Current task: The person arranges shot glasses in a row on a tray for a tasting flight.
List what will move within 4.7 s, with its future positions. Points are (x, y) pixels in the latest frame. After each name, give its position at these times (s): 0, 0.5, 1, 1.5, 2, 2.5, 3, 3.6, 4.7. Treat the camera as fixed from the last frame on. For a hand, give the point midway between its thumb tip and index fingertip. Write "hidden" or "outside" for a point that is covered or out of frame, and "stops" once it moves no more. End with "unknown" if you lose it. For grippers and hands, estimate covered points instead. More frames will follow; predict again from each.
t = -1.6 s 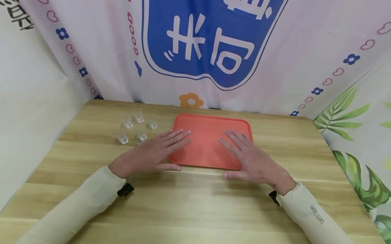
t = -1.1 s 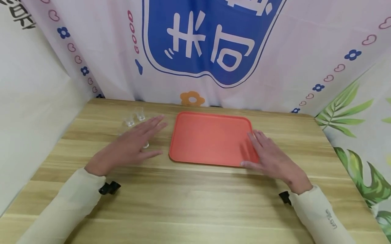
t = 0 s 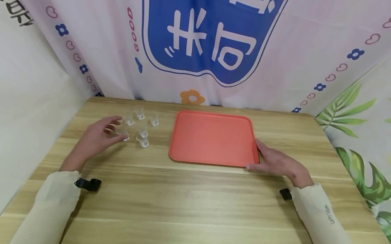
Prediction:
clear shot glass: (123, 135) (123, 134) (122, 134) (127, 127) (144, 123) (171, 123) (191, 128) (214, 131) (243, 133)
left hand: (120, 128) (121, 134) (120, 133) (125, 128) (143, 125) (169, 126) (189, 131) (213, 134) (241, 134)

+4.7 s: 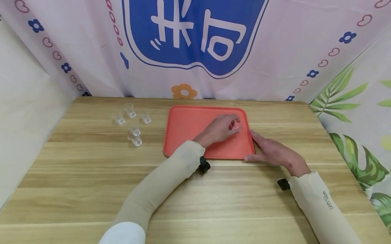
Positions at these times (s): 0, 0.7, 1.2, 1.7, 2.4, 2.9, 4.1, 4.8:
left hand: (235, 127) (237, 126) (236, 126) (229, 128) (199, 133) (166, 128) (134, 126) (129, 121)

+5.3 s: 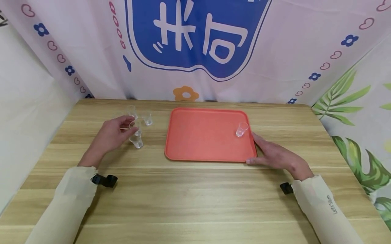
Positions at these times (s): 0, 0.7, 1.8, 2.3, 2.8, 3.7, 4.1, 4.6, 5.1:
clear shot glass: (134, 127) (135, 125) (168, 126) (189, 128) (210, 129) (231, 129) stops
left hand: (131, 124) (132, 122) (166, 121) (187, 126) (209, 126) (229, 126) (230, 125) (231, 125) (226, 124)

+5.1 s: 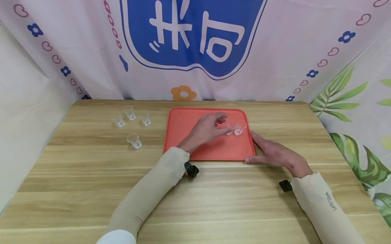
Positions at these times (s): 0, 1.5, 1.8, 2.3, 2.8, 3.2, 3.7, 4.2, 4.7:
left hand: (224, 123) (149, 124) (137, 129) (129, 132) (130, 139) (130, 140) (132, 140) (134, 141) (137, 139)

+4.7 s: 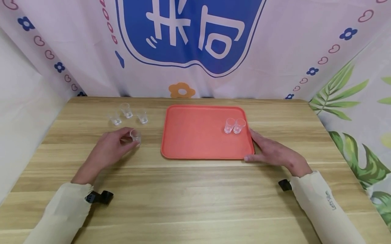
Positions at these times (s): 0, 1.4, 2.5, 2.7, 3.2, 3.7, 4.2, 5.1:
clear shot glass: (136, 136) (181, 129) (212, 125) (214, 125) (218, 125) stops
left hand: (133, 138) (179, 132) (208, 128) (211, 127) (215, 126) stops

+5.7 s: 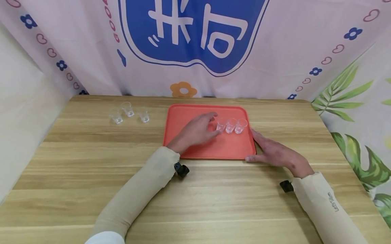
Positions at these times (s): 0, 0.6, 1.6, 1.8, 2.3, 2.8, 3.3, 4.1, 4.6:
clear shot glass: (145, 117) (145, 117) (145, 117) (145, 117) (145, 117) (143, 115) (143, 115) (148, 115) (159, 117)
left hand: (214, 124) (193, 120) (149, 107) (146, 108) (145, 111) (142, 113) (141, 116) (146, 116) (156, 116)

